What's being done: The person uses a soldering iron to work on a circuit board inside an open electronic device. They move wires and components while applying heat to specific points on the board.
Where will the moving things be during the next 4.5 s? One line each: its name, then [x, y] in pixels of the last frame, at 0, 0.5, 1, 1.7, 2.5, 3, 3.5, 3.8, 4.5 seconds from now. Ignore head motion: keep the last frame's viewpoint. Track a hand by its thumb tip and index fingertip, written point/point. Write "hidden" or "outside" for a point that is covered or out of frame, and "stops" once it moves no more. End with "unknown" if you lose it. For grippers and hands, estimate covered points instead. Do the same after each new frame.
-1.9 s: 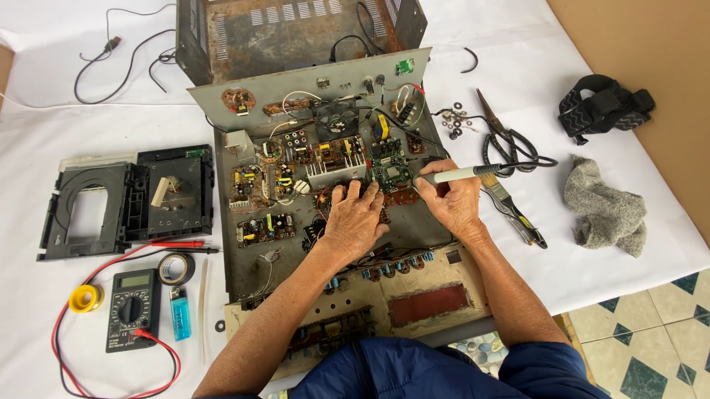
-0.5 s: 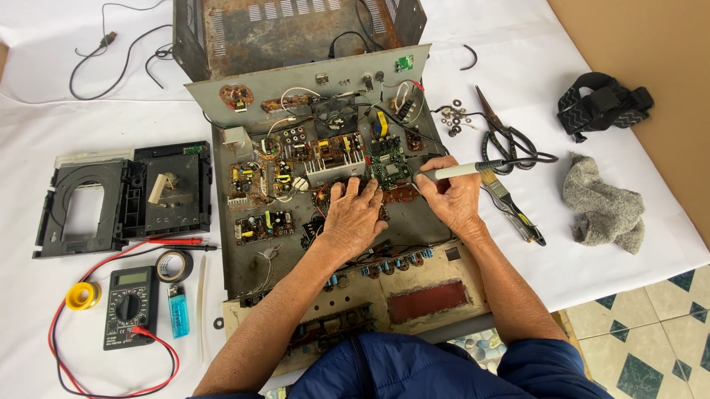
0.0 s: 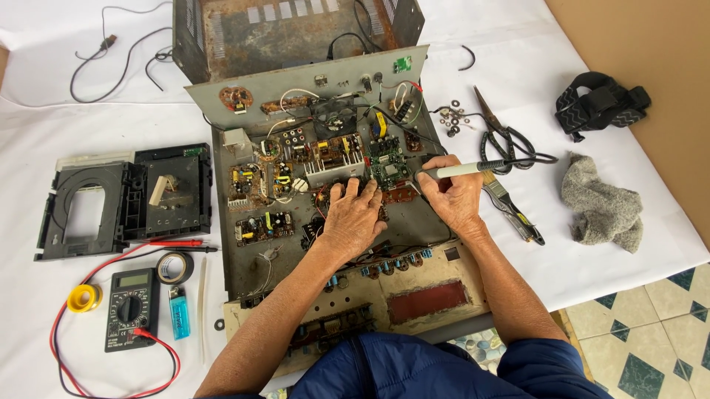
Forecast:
white-handled soldering iron: [456, 171] [455, 169] [463, 168] [453, 174] [455, 173] [440, 167] stops
right hand: [423, 172]/[426, 171] [423, 171]/[426, 168] [426, 169]/[430, 169] [417, 176]/[423, 176] [419, 174]/[423, 174] [412, 181]/[410, 171] [411, 172]/[412, 165] [413, 173]/[416, 166] [417, 173]/[420, 166]

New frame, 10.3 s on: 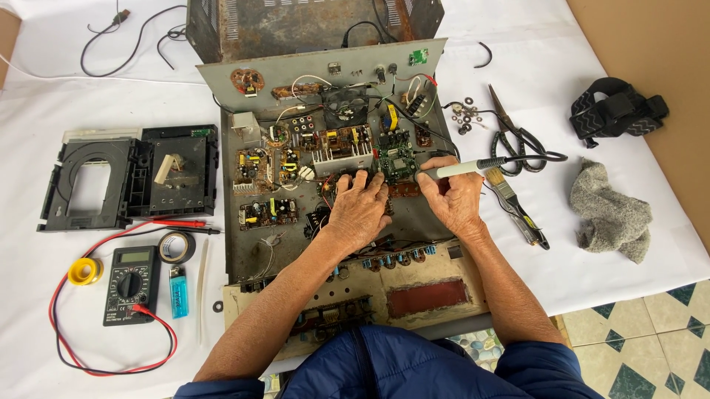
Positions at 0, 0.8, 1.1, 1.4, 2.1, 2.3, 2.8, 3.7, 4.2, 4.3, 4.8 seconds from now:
white-handled soldering iron: [456, 170] [454, 173] [454, 173] [451, 172] [457, 168] [457, 169] [467, 166] [479, 160] [468, 162] stops
right hand: [422, 172]/[425, 170] [420, 175]/[422, 172] [420, 176]/[421, 173] [418, 174]/[421, 172] [422, 173]/[425, 171] [423, 174]/[426, 173] [433, 172]/[434, 172] [443, 168]/[443, 170] [435, 171]/[437, 172] [434, 172]/[436, 173] [438, 168]/[439, 169]

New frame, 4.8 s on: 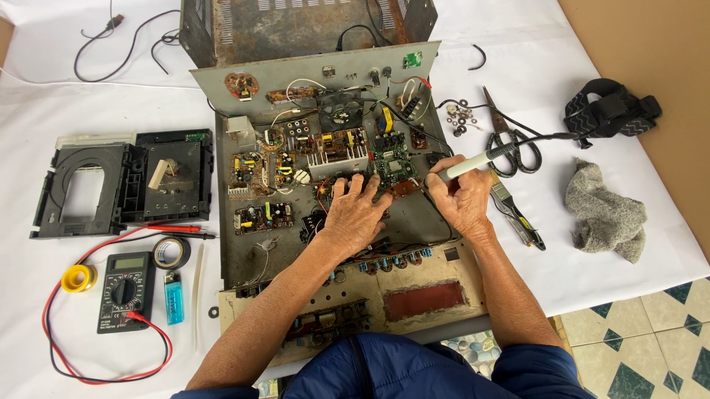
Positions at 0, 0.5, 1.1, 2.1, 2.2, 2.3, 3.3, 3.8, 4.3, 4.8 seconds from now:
white-handled soldering iron: [466, 166] [462, 169] [460, 171] [477, 176] [480, 176] [485, 174] [475, 160] [471, 160] [474, 162] [477, 170]
right hand: [433, 171]/[434, 172] [428, 171]/[430, 171] [428, 172]/[430, 172] [434, 170]/[438, 172] [438, 167]/[442, 169] [443, 165]/[445, 166] [441, 157]/[444, 158] [439, 159]/[444, 161] [438, 160]/[444, 161] [439, 166]/[442, 167]

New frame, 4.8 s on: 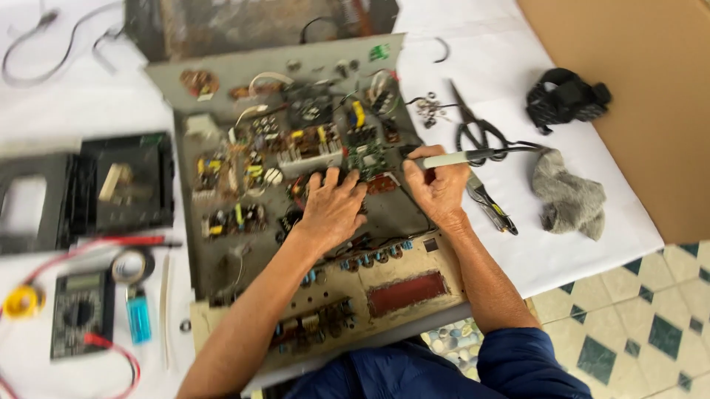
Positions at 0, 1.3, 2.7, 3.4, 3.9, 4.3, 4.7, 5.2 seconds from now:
left hand: [361, 218]/[361, 188] [363, 222]/[359, 196] [362, 227]/[366, 196] [368, 200]/[366, 192] [369, 192]/[370, 185] stops

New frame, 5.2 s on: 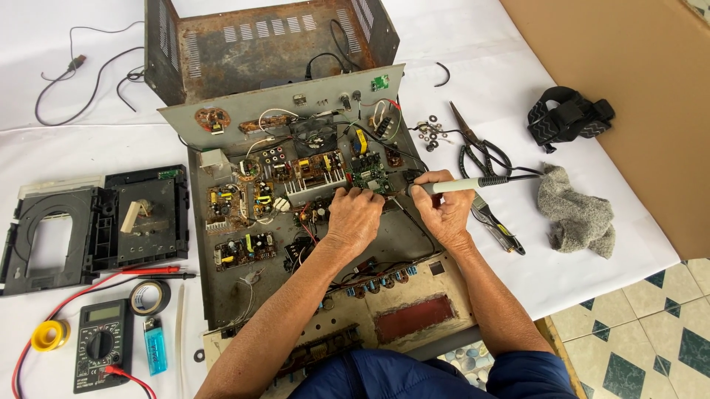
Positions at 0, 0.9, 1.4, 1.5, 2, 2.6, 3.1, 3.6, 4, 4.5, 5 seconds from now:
white-handled soldering iron: [455, 185] [450, 188] [417, 211] [416, 214] [407, 233] [414, 222] [405, 242] [411, 232] [377, 205] [368, 212] [373, 210]
small green and brown circuit board: [384, 204] [366, 201] [370, 218] [372, 219] [371, 220] [376, 222] [380, 227] [375, 218] [359, 190] [356, 197] [357, 197]
left hand: [373, 212]/[376, 204] [350, 217]/[344, 227] [368, 232]/[361, 240] [367, 237]/[362, 240] [367, 235]/[366, 244] [379, 244]/[371, 246] [379, 246]/[376, 251] [368, 243]/[361, 244] [354, 210]/[352, 211] stops
right hand: [414, 183]/[416, 184] [419, 199]/[414, 192] [374, 221]/[383, 206] [372, 231]/[385, 208] [370, 231]/[381, 215] [375, 237]/[382, 217] [379, 237]/[389, 223] [380, 230]/[385, 212] [361, 204]/[368, 192] [355, 203]/[361, 198] [360, 208]/[363, 202]

